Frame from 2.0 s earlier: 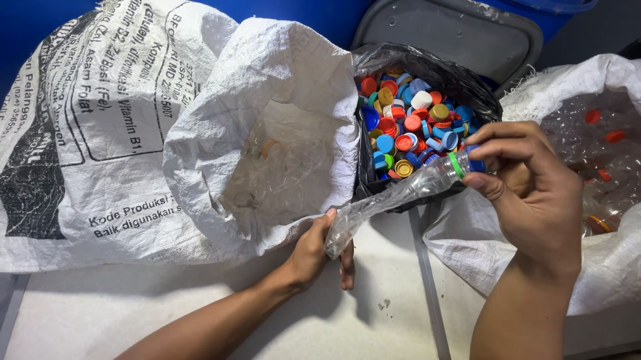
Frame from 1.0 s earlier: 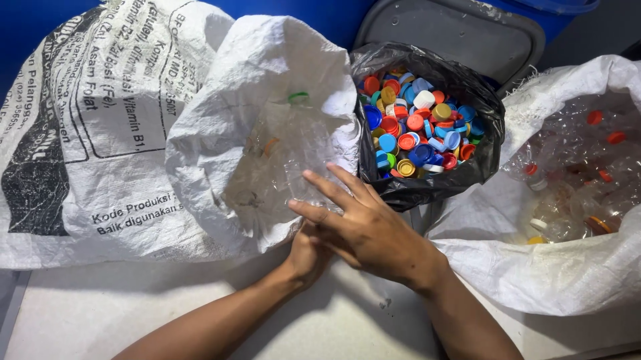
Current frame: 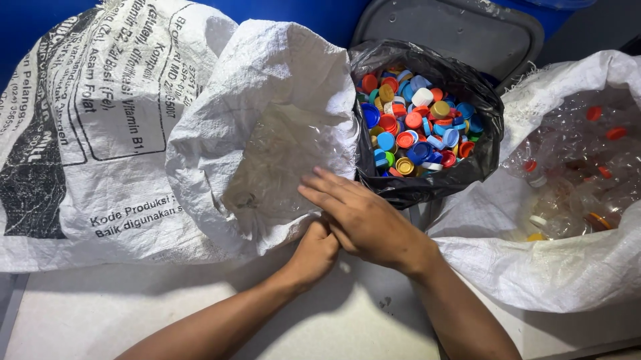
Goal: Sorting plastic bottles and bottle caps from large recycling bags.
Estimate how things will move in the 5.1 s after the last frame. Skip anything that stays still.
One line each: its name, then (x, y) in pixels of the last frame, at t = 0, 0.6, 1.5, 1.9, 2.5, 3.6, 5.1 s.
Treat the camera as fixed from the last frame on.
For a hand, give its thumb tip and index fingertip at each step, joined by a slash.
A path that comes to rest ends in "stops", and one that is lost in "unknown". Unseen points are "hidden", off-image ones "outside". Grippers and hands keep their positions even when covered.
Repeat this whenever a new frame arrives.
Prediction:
clear bottle with orange neck ring: (586, 205) hidden hidden hidden (530, 200) (378, 226) (395, 220)
reddish-brown bottle cap: (598, 223) hidden hidden hidden (543, 217) hidden (466, 188)
left hand: (347, 225)/(354, 225) (349, 223)/(361, 215) (351, 224)/(362, 215) (353, 225)/(363, 215) (353, 225)/(363, 214) (360, 231)/(361, 227) (365, 242)/(371, 234)
right hand: (333, 218)/(307, 186) (584, 172)/(620, 174) (501, 199)/(507, 187) (533, 156)/(578, 135) (507, 186)/(538, 156) (383, 256)/(379, 177) (433, 169)/(446, 180)

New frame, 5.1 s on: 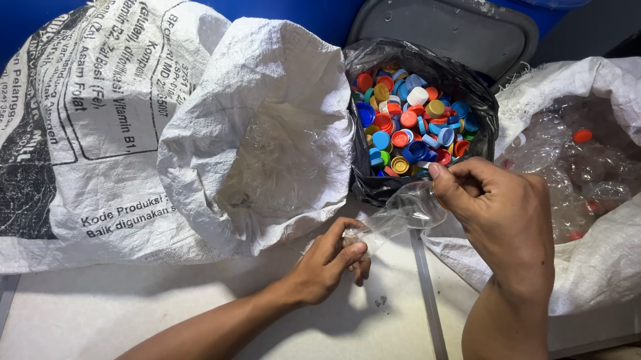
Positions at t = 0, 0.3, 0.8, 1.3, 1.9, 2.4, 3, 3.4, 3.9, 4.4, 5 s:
clear bottle with orange neck ring: (393, 220) (390, 222) (386, 237) (389, 256) (384, 235) (386, 245) (335, 194) (295, 180) hidden hidden hidden
reddish-brown bottle cap: (465, 188) (461, 190) (450, 209) (448, 232) (458, 172) (403, 98) stops
white woven sack with black print: (170, 140) (170, 140) (170, 140) (170, 140) (170, 140) (170, 140) (170, 140) (170, 140) (170, 140) (163, 134) (138, 117)
left hand: (362, 242)/(368, 234) (348, 229)/(363, 237) (342, 221)/(359, 254) (351, 230)/(354, 280) (344, 221)/(353, 272) (348, 221)/(353, 276) (353, 224)/(364, 208) (348, 231)/(361, 225) (369, 278)/(367, 279) (264, 137)/(227, 78) (246, 116)/(254, 95)
right hand: (432, 169)/(444, 180) (425, 174)/(443, 181) (415, 196)/(436, 192) (423, 227)/(438, 211) (462, 200)/(457, 165) (443, 265)/(424, 186) (373, 230)/(365, 188) (308, 212)/(302, 188) (282, 193)/(280, 171) (287, 229)/(272, 147) (215, 135)/(201, 122)

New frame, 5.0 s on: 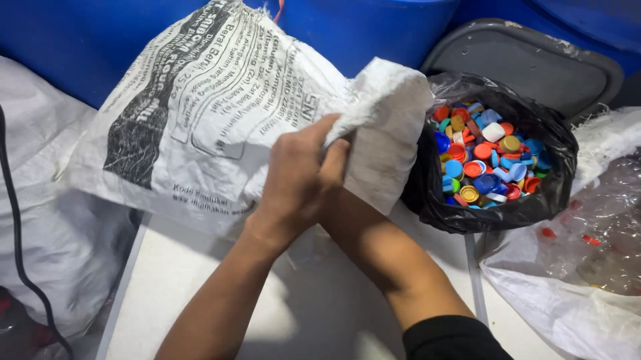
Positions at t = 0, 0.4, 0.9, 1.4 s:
white woven sack with black print: (250, 130) (264, 138) (288, 140) (363, 162)
left hand: (342, 138)/(349, 120) (329, 138)/(346, 128) (356, 163)/(357, 121) (472, 359)/(486, 318)
right hand: (296, 148)/(284, 135) (307, 159)/(307, 143) (331, 228)/(329, 191) outside

